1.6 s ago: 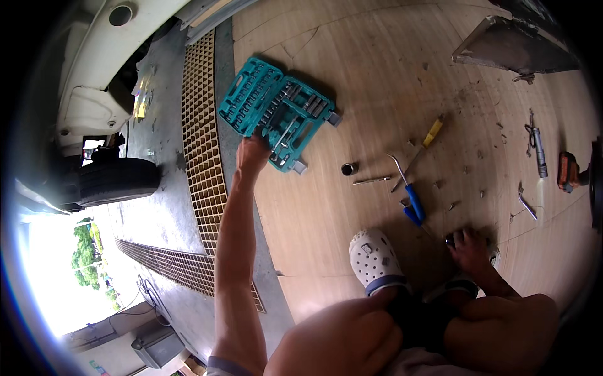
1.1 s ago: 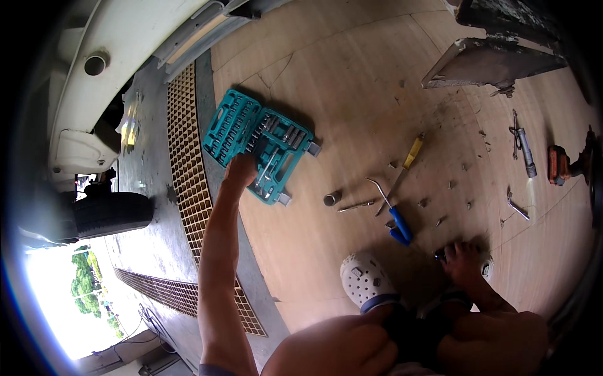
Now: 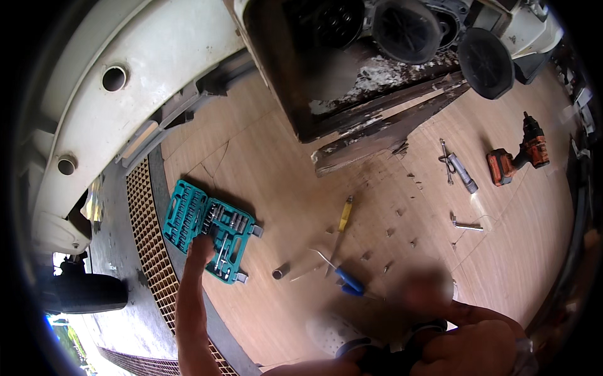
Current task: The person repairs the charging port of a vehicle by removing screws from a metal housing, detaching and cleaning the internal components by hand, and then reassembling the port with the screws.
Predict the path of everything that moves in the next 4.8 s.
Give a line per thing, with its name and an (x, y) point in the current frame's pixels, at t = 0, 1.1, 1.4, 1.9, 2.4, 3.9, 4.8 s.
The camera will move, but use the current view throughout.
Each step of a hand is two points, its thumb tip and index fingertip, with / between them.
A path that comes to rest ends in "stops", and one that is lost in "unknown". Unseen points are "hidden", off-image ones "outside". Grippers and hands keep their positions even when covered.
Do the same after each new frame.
black-handled socket driver: hidden hidden hidden (411, 280) (455, 225) (405, 263) (433, 237)
left hand: (209, 247)/(208, 245) (189, 239)/(189, 240) (248, 282)/(262, 274) (376, 284)/(388, 274) (415, 205)/(408, 223) (377, 254)/(379, 255) (407, 246)/(411, 261)
right hand: (398, 299)/(403, 287) (402, 297)/(405, 289) (391, 292)/(395, 269) (408, 288)/(394, 285) (462, 249)/(440, 234) (402, 274)/(404, 266) (418, 241)/(420, 248)

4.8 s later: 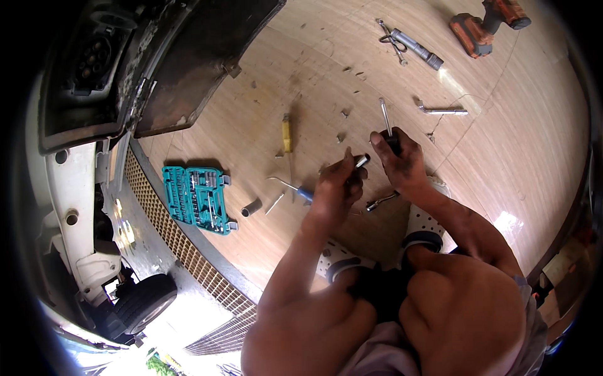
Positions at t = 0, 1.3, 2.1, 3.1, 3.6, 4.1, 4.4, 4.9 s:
black-handled socket driver: (390, 133) (348, 172) (361, 178) (404, 140) (403, 145) (402, 153) stops
small chrome socket: (362, 162) (310, 143) (327, 148) (385, 131) (382, 131) (375, 131) stops
small screwdriver bit socket: hidden (290, 131) (310, 136) (318, 124) (322, 117) (269, 34) outside outside
left hand: (354, 152)/(367, 169) (291, 132)/(298, 128) (314, 140)/(317, 135) (311, 157)/(317, 149) (304, 108)/(310, 95) (249, 24)/(271, 22) outside (145, 3)/outside
right hand: (369, 143)/(379, 150) (353, 179)/(354, 178) (365, 184)/(366, 188) (396, 143)/(399, 137) (326, 130)/(322, 104) (281, 43)/(270, 18) unknown

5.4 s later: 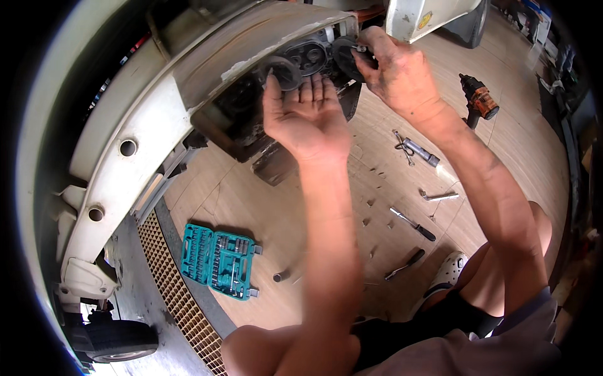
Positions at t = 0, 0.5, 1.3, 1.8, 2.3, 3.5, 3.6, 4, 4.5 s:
small screwdriver bit socket: (361, 49) (349, 41) hidden hidden hidden hidden hidden hidden hidden
left hand: (267, 79)/(288, 62) (266, 77)/(284, 46) (274, 83)/(296, 51) (276, 91)/(302, 56) (280, 91)/(301, 57) (287, 87)/(307, 57) stops
right hand: (360, 54)/(363, 38) (352, 45)/(363, 35) (345, 54)/(345, 46) (328, 43)/(332, 37) (325, 40)/(335, 39) (325, 35)/(337, 39) (326, 35)/(338, 39) (326, 36)/(337, 34) (327, 40)/(332, 34)

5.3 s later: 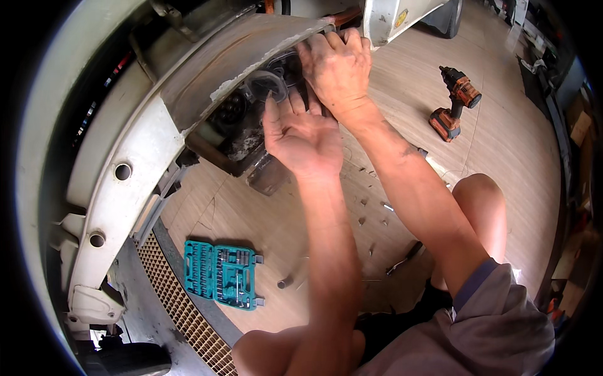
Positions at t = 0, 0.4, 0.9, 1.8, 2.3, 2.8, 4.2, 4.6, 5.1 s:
left hand: (266, 99)/(287, 68) (266, 99)/(286, 70) (266, 99)/(286, 69) (264, 101)/(284, 71) (267, 93)/(291, 69) (265, 96)/(292, 79) (249, 107)/(274, 77) (258, 106)/(284, 77) (261, 95)/(288, 72)
right hand: (304, 44)/(315, 42) (305, 51)/(309, 43) (302, 45)/(314, 43) (303, 44)/(313, 40) (309, 48)/(311, 40) (312, 50)/(316, 50) (374, 81)/(356, 86) (330, 78)/(345, 83) (320, 76)/(341, 88)

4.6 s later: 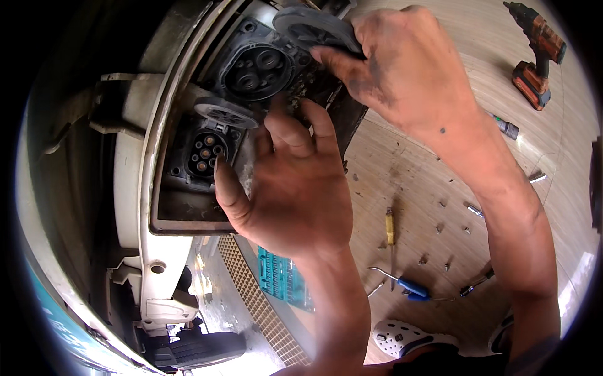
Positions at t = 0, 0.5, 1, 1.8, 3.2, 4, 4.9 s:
large round black charging port cap: (318, 32) (306, 35) (304, 34) (291, 11) (306, 36) (306, 36) hidden
left hand: (211, 163)/(250, 92) (217, 140)/(255, 82) (228, 123)/(255, 85) (236, 113)/(269, 96) (237, 115)/(253, 92) (241, 115)/(258, 103) (234, 123)/(257, 59)
right hand: (337, 58)/(368, 56) (318, 61)/(362, 69) (318, 58)/(355, 57) (323, 60)/(342, 49) (381, 64)/(414, 66) (381, 36)/(393, 22) (271, 32)/(291, 35)

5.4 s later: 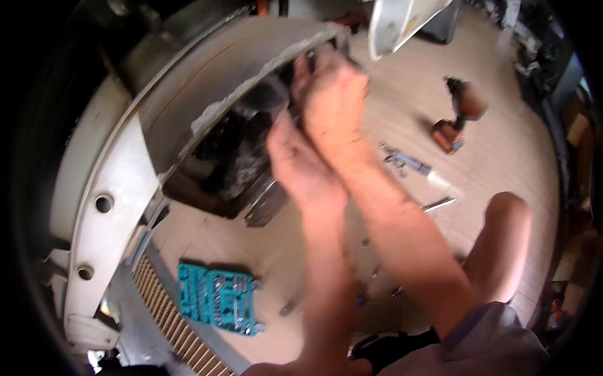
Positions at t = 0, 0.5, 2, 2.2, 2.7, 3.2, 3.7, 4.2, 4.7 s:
left hand: (265, 113)/(293, 73) (261, 127)/(278, 93) (278, 119)/(289, 87) (286, 118)/(294, 87) (279, 111)/(292, 81) (281, 114)/(289, 82) (280, 116)/(284, 82) (280, 114)/(286, 83) (280, 111)/(290, 86)
right hand: (308, 70)/(312, 72) (297, 65)/(302, 71) (305, 65)/(309, 63) (308, 65)/(312, 66) (307, 62)/(313, 66) (310, 69)/(310, 66) (308, 70)/(312, 66) (310, 69)/(312, 67) (309, 61)/(314, 60)

